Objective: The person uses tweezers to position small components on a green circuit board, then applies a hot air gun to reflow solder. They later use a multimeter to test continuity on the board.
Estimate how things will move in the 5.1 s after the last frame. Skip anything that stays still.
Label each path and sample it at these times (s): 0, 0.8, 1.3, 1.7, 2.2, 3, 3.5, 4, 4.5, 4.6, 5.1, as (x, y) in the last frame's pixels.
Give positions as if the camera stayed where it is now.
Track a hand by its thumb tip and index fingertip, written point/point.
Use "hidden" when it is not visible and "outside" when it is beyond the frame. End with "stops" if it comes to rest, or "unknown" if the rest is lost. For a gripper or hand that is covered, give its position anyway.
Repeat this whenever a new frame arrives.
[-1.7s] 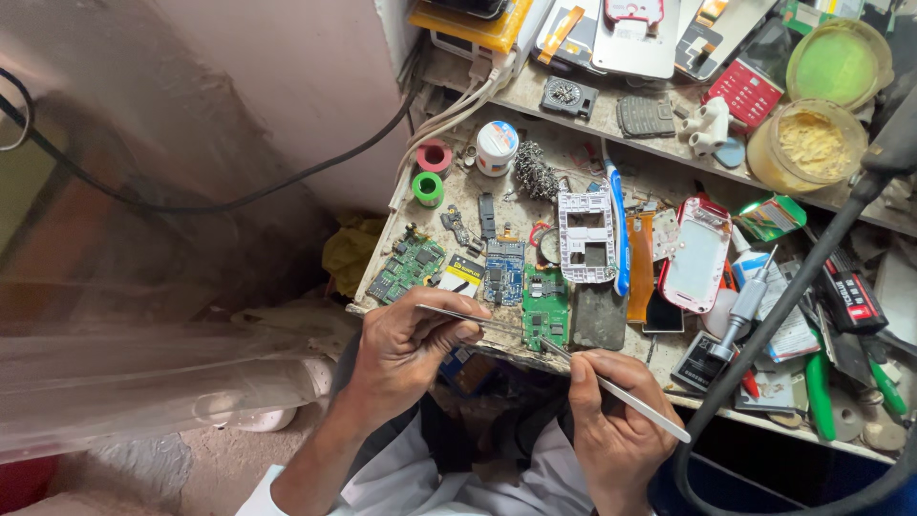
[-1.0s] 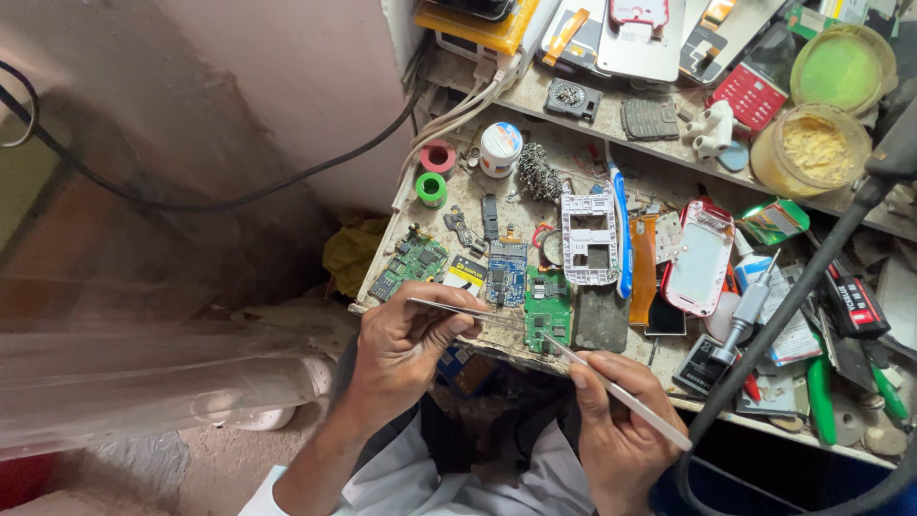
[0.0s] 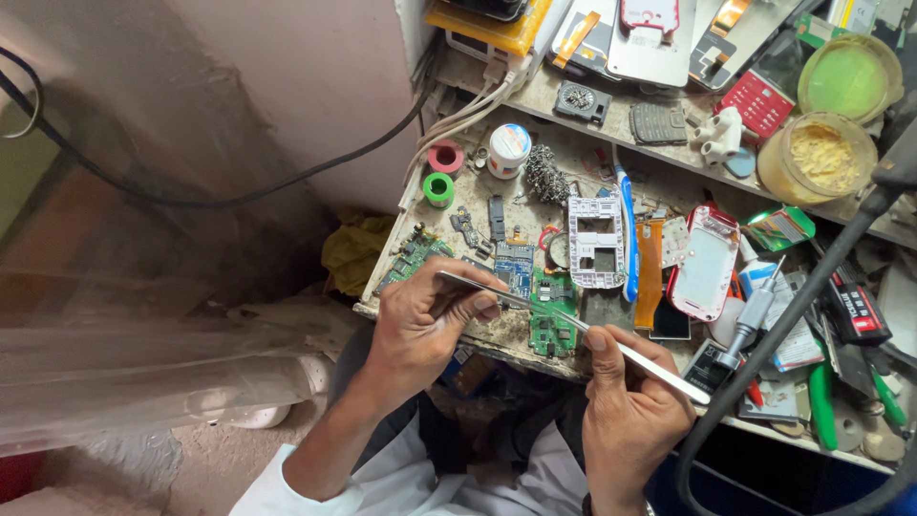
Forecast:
long silver tweezers: (632, 355) (627, 351) (625, 350) (624, 351) (625, 353) (627, 361) (615, 364) stops

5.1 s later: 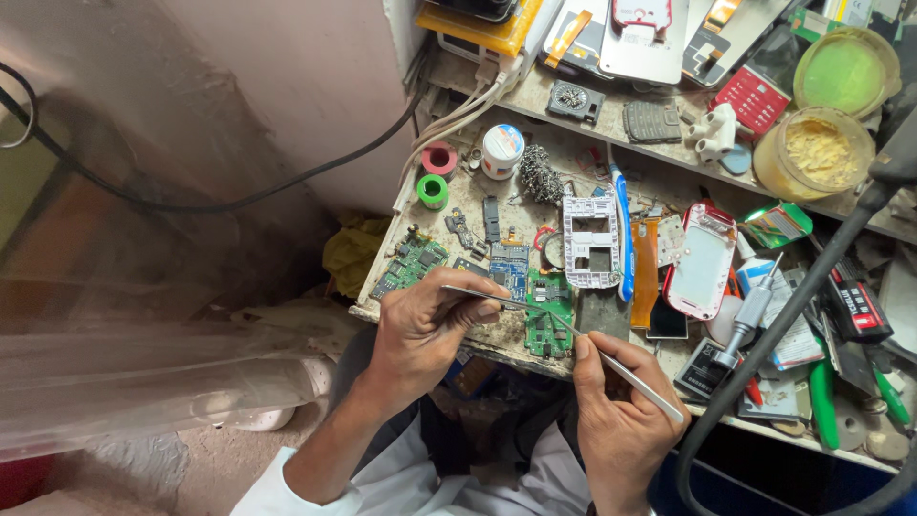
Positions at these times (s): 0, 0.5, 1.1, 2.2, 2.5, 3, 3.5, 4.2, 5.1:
slim dark metal tweezers: (489, 297) (487, 295) (487, 294) (482, 323) (487, 327) (488, 327) (487, 324) (480, 322) (481, 317)
left hand: (493, 304)/(492, 288) (490, 302)/(489, 286) (490, 301)/(489, 285) (493, 334)/(480, 314) (502, 336)/(488, 315) (502, 334)/(491, 317) (497, 332)/(486, 314) (482, 329)/(480, 312) (488, 324)/(484, 308)

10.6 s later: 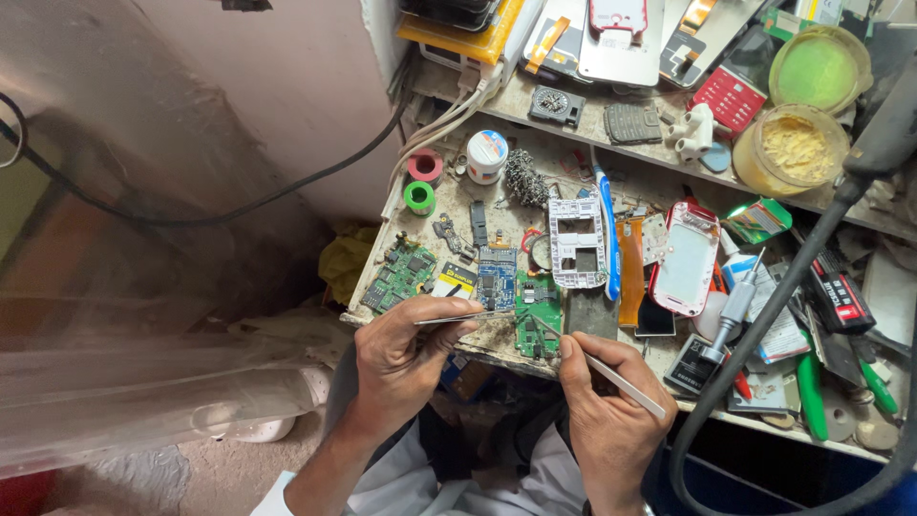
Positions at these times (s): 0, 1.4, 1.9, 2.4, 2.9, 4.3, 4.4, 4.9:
slim dark metal tweezers: (463, 317) (461, 318) (460, 318) (462, 317) (461, 317) (454, 295) stops
left hand: (470, 326)/(466, 309) (470, 326)/(464, 309) (468, 324)/(464, 310) (469, 323)/(465, 309) (470, 323)/(466, 309) (467, 303)/(468, 289) stops

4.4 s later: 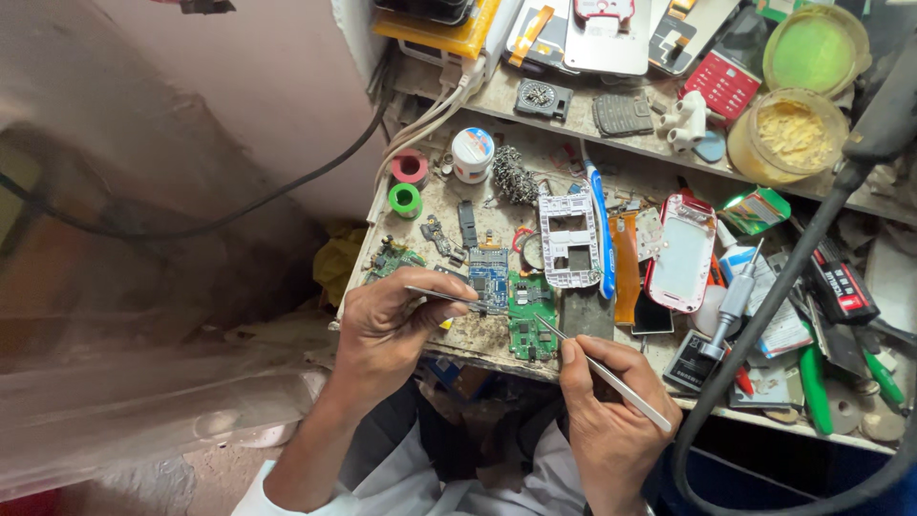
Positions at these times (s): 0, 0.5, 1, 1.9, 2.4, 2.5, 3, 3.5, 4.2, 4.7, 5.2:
slim dark metal tweezers: (450, 297) (454, 295) (457, 295) (452, 294) (441, 330) (449, 337) (450, 340) (452, 328) (451, 311) (439, 310) (438, 314)
long silver tweezers: (605, 374) (600, 372) (599, 371) (600, 370) (650, 394) (650, 394) (694, 401) (789, 384) (669, 331) stops
left hand: (463, 307)/(463, 293) (461, 303)/(464, 291) (461, 302)/(464, 290) (454, 302)/(456, 288) (447, 339)/(442, 324) (451, 345)/(445, 330) (454, 349)/(445, 332) (454, 336)/(451, 321) (450, 320)/(448, 306) (437, 315)/(437, 301) (437, 319)/(436, 306)
right hand: (572, 346)/(584, 340) (567, 344)/(580, 338) (566, 344)/(579, 338) (568, 343)/(581, 338) (618, 370)/(635, 364) (618, 370)/(635, 363) (663, 376)/(676, 366) (752, 336)/(766, 315) (652, 350)/(702, 284) outside outside

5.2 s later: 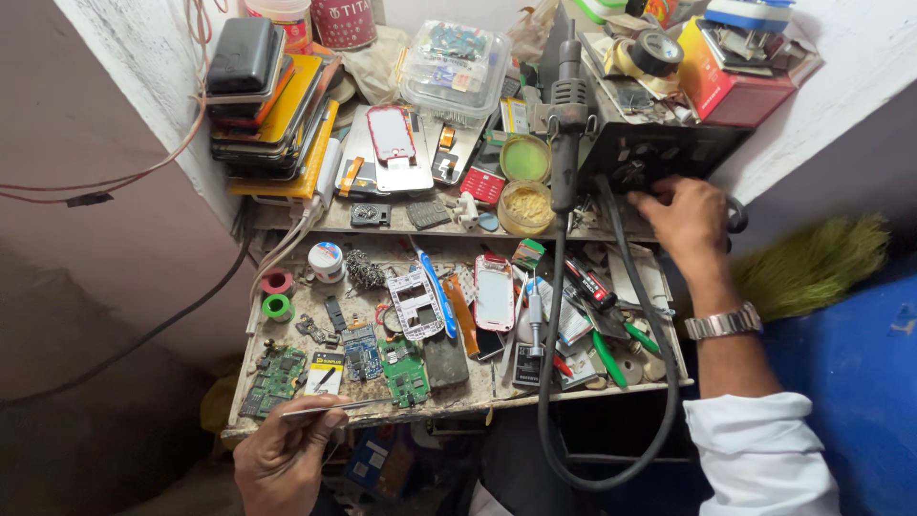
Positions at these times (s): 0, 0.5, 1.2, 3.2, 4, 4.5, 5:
gray hot air gun: (567, 122) (567, 122) (567, 122) hidden (570, 191) (560, 287) (468, 313)
right hand: (633, 195)/(657, 187) (632, 195)/(653, 186) (628, 168)/(572, 178) unknown

